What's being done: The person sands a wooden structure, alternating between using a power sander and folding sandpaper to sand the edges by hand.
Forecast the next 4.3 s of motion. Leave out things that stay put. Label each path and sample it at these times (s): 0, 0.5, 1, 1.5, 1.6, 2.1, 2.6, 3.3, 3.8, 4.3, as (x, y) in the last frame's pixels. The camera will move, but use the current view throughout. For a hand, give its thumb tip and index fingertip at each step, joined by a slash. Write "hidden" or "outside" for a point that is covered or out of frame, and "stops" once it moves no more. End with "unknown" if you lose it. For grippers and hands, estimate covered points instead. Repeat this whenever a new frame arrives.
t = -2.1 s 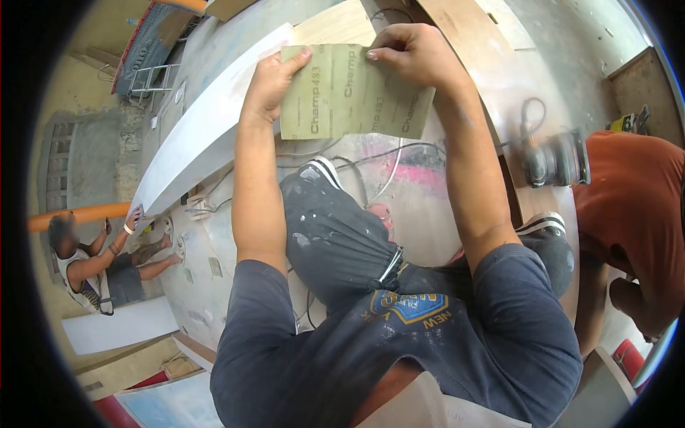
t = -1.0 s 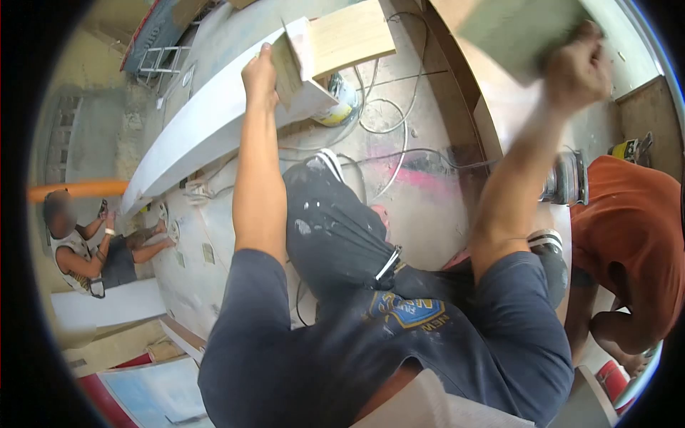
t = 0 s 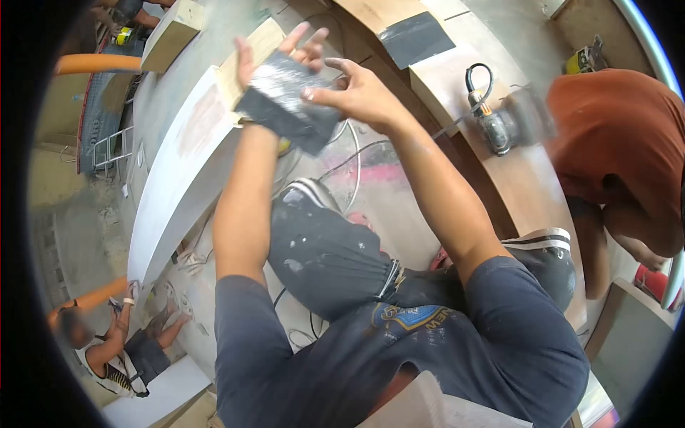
orange and grey power sander: (516, 121) (516, 121) (516, 121) (523, 122) (522, 124) (530, 162) (491, 160) (496, 160) (490, 165) (488, 164)
dark sandpaper sheet with green back: (289, 102) (409, 65) (557, 96) (572, 128) (567, 119) (566, 122) (533, 90) (541, 128) (538, 131) (536, 133)
left hand: (233, 39)/(308, 29) (397, 51)/(395, 29) (554, 23)/(557, 5) (508, 131)/(510, 64) (506, 133)/(509, 63) (539, 140)/(525, 138) (493, 156)/(491, 105) (506, 136)/(510, 100) (503, 132)/(505, 115) (500, 126)/(491, 118)
right hand: (310, 91)/(329, 72) (433, 78)/(433, 81) (591, 107)/(591, 102) (583, 136)/(585, 130) (575, 129)/(577, 124) (564, 132)/(566, 128) (543, 105)/(546, 99) (540, 141)/(546, 132) (531, 140)/(536, 130) (533, 154)/(539, 149)

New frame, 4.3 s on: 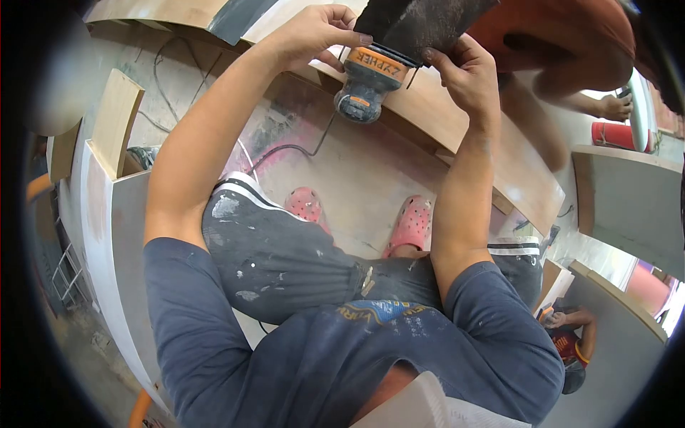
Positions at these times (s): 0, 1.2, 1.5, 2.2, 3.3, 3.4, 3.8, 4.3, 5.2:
dark sandpaper sheet with green back: (417, 26) (415, 30) (420, 29) (471, 10) (424, 35) (426, 36) (429, 36) (409, 31) (402, 37)
left hand: (368, 37)/(356, 36) (347, 42)/(338, 37) (365, 47)/(363, 35) (351, 43)/(349, 1) (364, 37)/(360, 29) (364, 34)/(360, 28) (359, 35)/(357, 33) (342, 32)/(341, 32) (344, 37)/(336, 40)
right hand: (425, 50)/(430, 43) (414, 59)/(421, 49) (415, 62)/(420, 51) (466, 35)/(473, 27) (425, 55)/(430, 40) (424, 60)/(433, 48) (417, 60)/(430, 50) (401, 56)/(415, 52) (420, 56)/(425, 57)

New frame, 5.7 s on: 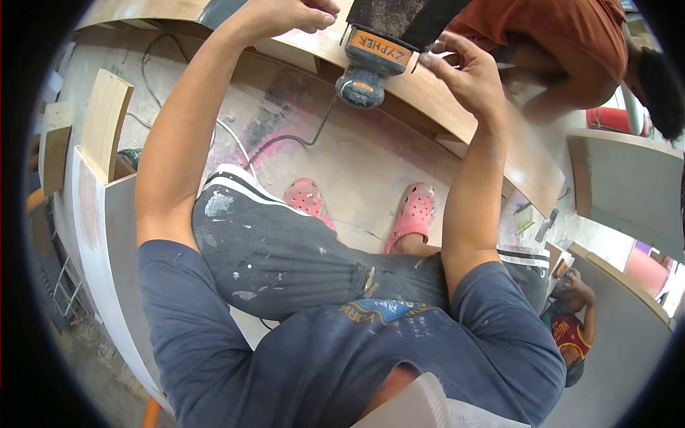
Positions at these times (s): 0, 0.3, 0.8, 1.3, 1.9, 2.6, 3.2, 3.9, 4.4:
orange and grey power sander: (372, 66) (374, 66) (372, 66) (372, 68) (385, 54) (374, 37) outside outside (383, 47)
dark sandpaper sheet with green back: (401, 17) (398, 18) (396, 14) outside (420, 1) outside outside outside outside
left hand: (328, 21)/(330, 12) (344, 36)/(353, 12) (341, 35)/(351, 13) (345, 26)/(350, 11) (341, 43)/(344, 16) (278, 57)/(285, 52) (375, 83)/outside outside (360, 42)/(400, 72)
right hand: (419, 58)/(430, 39) (413, 72)/(425, 44) (409, 71)/(423, 47) (418, 59)/(427, 44) (384, 78)/(418, 54) (444, 50)/(401, 9) outside (367, 134)/(332, 94) (452, 11)/(448, 5)

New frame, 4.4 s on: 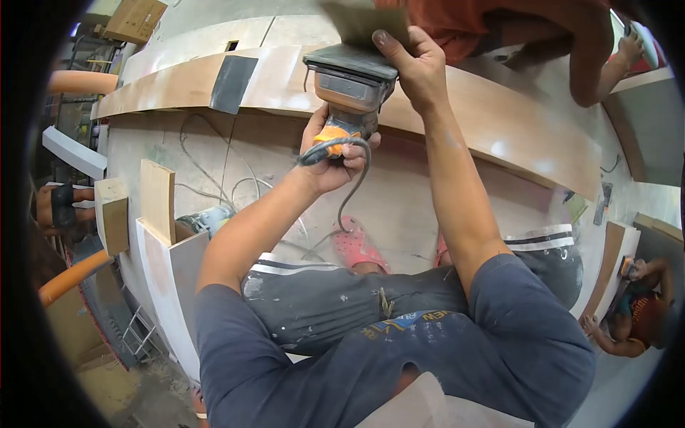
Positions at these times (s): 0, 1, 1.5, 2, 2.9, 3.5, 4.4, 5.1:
dark sandpaper sheet with green back: (366, 24) (362, 54) (341, 52) (332, 57) (335, 57) (364, 51) (349, 53) (344, 55)
left hand: (324, 100)/(370, 111) (350, 61)/(354, 46) (331, 57)/(331, 53) (314, 63)/(324, 53) (314, 75)/(319, 56) (328, 79)/(348, 46) (344, 91)/(319, 46) (329, 85)/(325, 47)
right hand: (376, 40)/(378, 32) (374, 57)/(371, 46) (347, 53)/(348, 46) (351, 57)/(342, 47) (358, 49)/(352, 44) (385, 59)/(365, 35) (385, 74)/(367, 37) (390, 72)/(355, 49)

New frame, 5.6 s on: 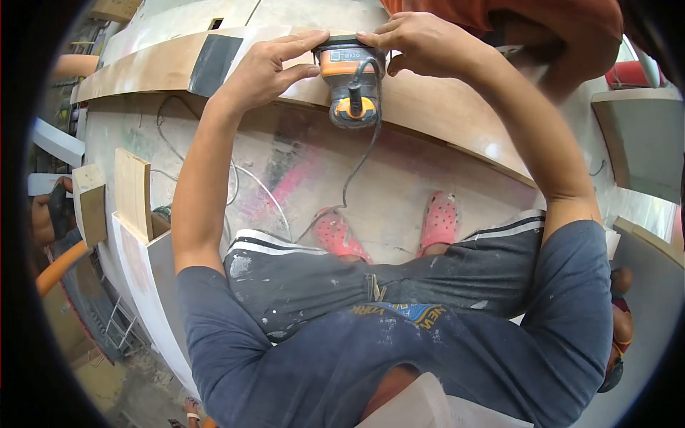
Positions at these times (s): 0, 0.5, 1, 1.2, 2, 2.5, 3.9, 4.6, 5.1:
orange and grey power sander: (351, 80) (347, 79) (364, 80) (364, 80) (364, 80) (363, 78) (303, 85) outside (422, 41)
dark sandpaper piece with green back: (215, 64) (215, 64) (225, 55) (216, 55) (591, 230) (568, 216) stops
left hand: (314, 66)/(329, 33) (311, 59)/(325, 30) (219, 88)/(224, 51) (207, 86)/(222, 60) (376, 4)/outside (378, 45)/(332, 39) (294, 158)/(270, 133) (482, 197)/(476, 188) (318, 219)/(312, 164)
right hand: (394, 66)/(359, 40) (381, 52)/(355, 33) (508, 82)/(505, 51) (536, 149)/(545, 123) (597, 248)/(599, 256) (518, 213)/(517, 196) (356, 131)/(339, 45) (506, 8)/outside (472, 45)/(456, 30)

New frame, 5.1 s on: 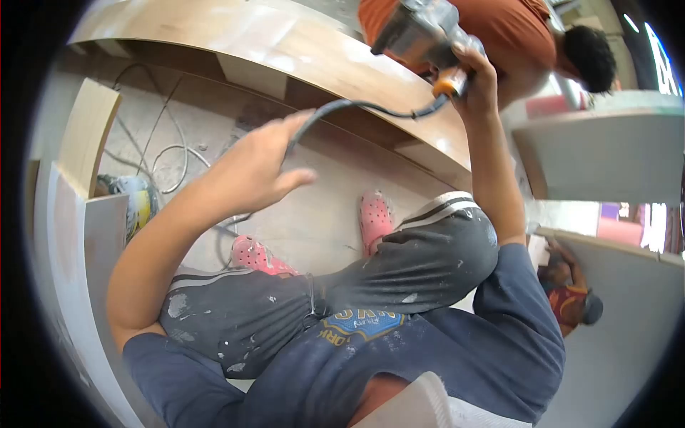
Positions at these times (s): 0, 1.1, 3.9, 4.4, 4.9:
orange and grey power sander: (426, 37) (400, 53) hidden (436, 80) hidden
left hand: (306, 175)/(313, 115) (253, 383)/(289, 334) unknown
right hand: (460, 48)/(444, 39) (421, 55)/(416, 18) unknown

